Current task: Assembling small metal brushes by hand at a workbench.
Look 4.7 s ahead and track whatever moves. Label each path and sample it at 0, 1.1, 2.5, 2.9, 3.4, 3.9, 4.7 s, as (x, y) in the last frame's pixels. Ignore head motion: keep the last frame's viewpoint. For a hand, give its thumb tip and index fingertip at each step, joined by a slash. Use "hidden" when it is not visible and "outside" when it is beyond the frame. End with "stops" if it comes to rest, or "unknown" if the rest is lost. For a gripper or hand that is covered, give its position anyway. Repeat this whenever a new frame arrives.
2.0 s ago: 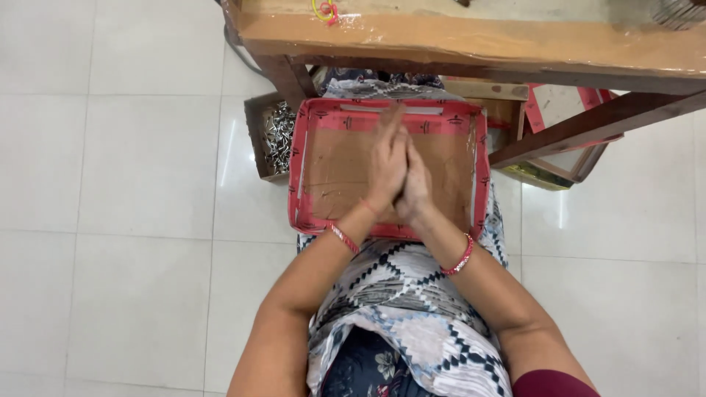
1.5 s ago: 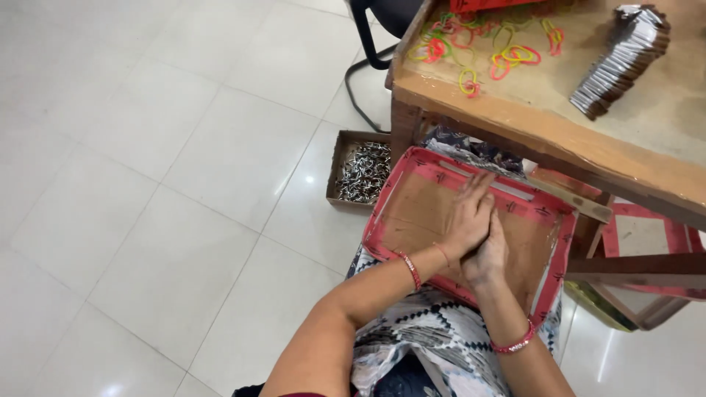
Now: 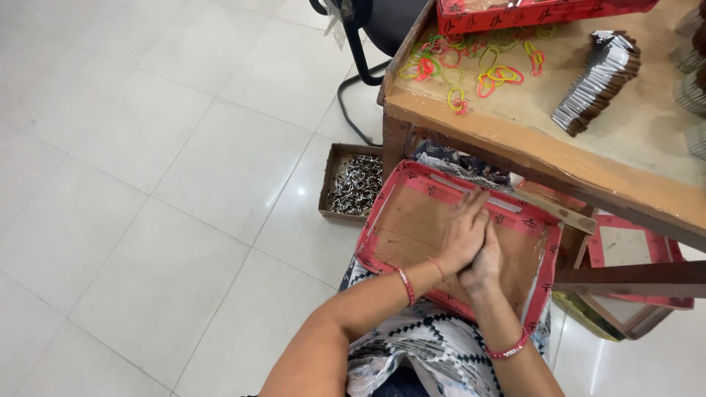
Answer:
bunch of small metal brushes: (470, 260) hidden hidden hidden (493, 238) stops
left hand: (484, 211)/(487, 192) (484, 205)/(487, 187) (497, 223)/(502, 206) (504, 238)/(507, 221) (506, 224)/(514, 205) (510, 232)/(517, 212) (508, 222)/(513, 202)
right hand: (491, 221)/(470, 209) (508, 231)/(491, 208) (502, 228)/(481, 212) (502, 235)/(480, 219) (507, 230)/(490, 209) (512, 231)/(493, 208) (502, 234)/(485, 214)

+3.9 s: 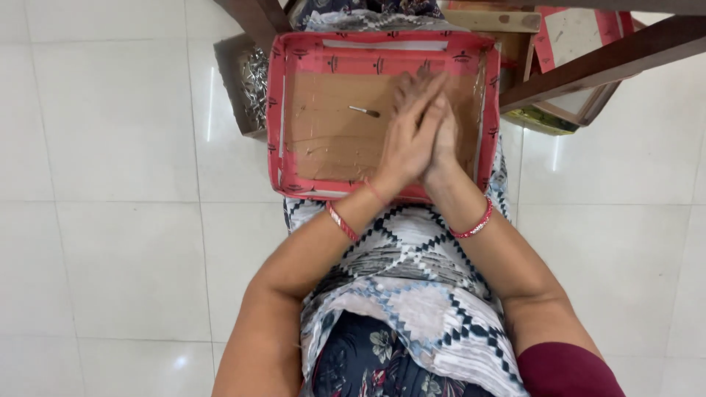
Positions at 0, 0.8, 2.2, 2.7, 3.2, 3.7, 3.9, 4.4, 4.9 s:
bunch of small metal brushes: (418, 112) (416, 113) hidden hidden (411, 131) (412, 127) (414, 131) hidden hidden
left hand: (434, 99)/(437, 68) (427, 89)/(427, 58) (427, 92)/(431, 56) (427, 89)/(431, 55) (427, 92)/(435, 62) (424, 81)/(430, 52) (419, 80)/(424, 52) (434, 102)/(444, 76) (422, 81)/(429, 55)
right hand: (438, 95)/(411, 73) (428, 102)/(406, 82) (437, 86)/(411, 66) (436, 80)/(407, 61) (437, 82)/(403, 70) (451, 79)/(403, 68) stops

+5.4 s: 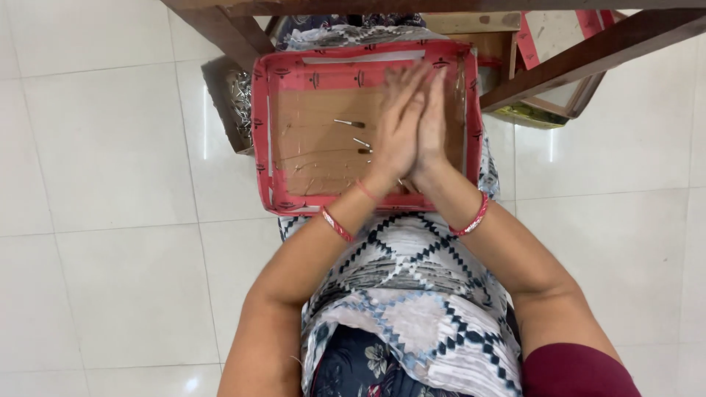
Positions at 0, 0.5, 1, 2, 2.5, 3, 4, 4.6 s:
bunch of small metal brushes: hidden hidden hidden hidden hidden (429, 133) (404, 144) (400, 155)
left hand: (412, 90)/(419, 62) (419, 94)/(427, 64) (436, 104)/(442, 75) (446, 111)/(447, 80) (438, 108)/(439, 73) (429, 104)/(434, 74) (412, 83)/(419, 56) (401, 110)/(405, 80)
right hand: (434, 83)/(403, 70) (452, 76)/(411, 66) (467, 84)/(426, 68) (473, 94)/(448, 74) (466, 90)/(425, 75) (465, 91)/(420, 77) (447, 86)/(413, 75) (436, 101)/(411, 89)

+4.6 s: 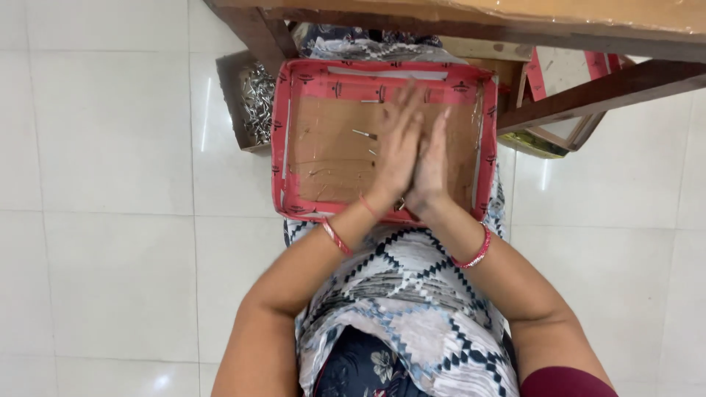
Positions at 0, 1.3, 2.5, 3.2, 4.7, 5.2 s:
red cardboard tray: (384, 142) (384, 142) (384, 142) (384, 142) (384, 142) (391, 160)
bunch of small metal brushes: (415, 168) (393, 184) (405, 157) (400, 156) (392, 175) (392, 175)
left hand: (423, 125)/(428, 96) (368, 172)/(390, 107) (416, 129)/(422, 91) (426, 130)/(433, 95) (374, 123)/(379, 103) (381, 226)/(385, 210)
right hand: (456, 119)/(429, 104) (455, 183)/(398, 147) (444, 106)/(401, 83) (430, 108)/(398, 93) (435, 163)/(429, 127) (434, 257)/(431, 245)

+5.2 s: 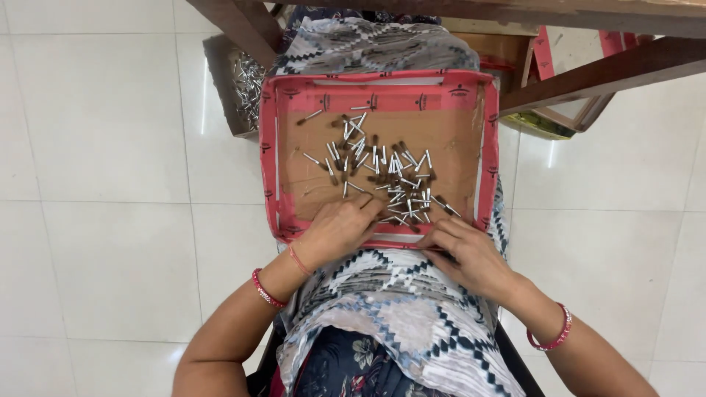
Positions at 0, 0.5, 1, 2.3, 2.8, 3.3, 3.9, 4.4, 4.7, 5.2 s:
red cardboard tray: (378, 160) (365, 193) stops
bunch of small metal brushes: hidden hidden hidden outside outside outside outside (409, 123) (377, 182) (377, 200)
left hand: (373, 225)/(377, 209) (390, 225)/(388, 210) (384, 222)/(379, 206) (374, 222)/(375, 212) (364, 221)/(365, 211) (375, 181)/(380, 170) outside (392, 108)/(410, 87) (370, 177)/(377, 167) (366, 202)/(372, 193)
right hand: (426, 257)/(423, 245) (404, 233)/(403, 220) (395, 226)/(396, 217) outside outside outside outside (392, 144)/(378, 121) (371, 195)/(361, 183) (371, 208)/(362, 185)

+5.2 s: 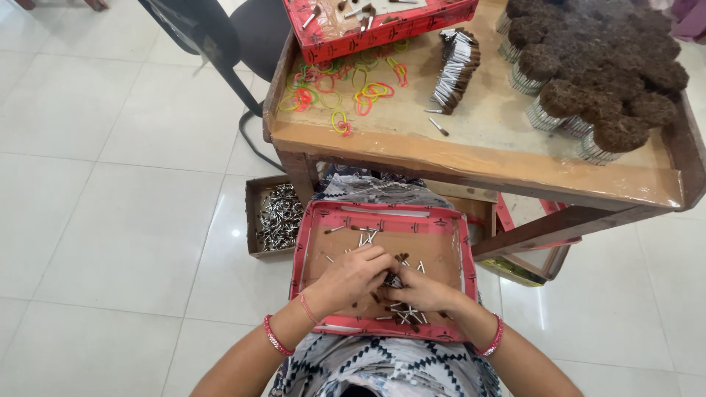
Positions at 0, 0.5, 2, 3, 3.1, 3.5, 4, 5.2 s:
bunch of small metal brushes: (390, 281) (387, 293) (400, 272) (389, 276) (401, 262) (395, 250) (405, 244) hidden
left hand: (385, 277)/(390, 269) (389, 291)/(387, 280) (397, 301)/(387, 253) (397, 290)/(395, 242) (371, 241)/(382, 228) (373, 218)/(387, 207) (397, 217)/(402, 200) (419, 233)/(423, 213)
right hand: (382, 292)/(376, 273) (386, 314)/(382, 299) (404, 263)/(391, 259) (395, 260)/(386, 257) (424, 237)/(394, 246) (412, 232)/(394, 224) (419, 225)/(398, 214) (422, 218)/(410, 202)

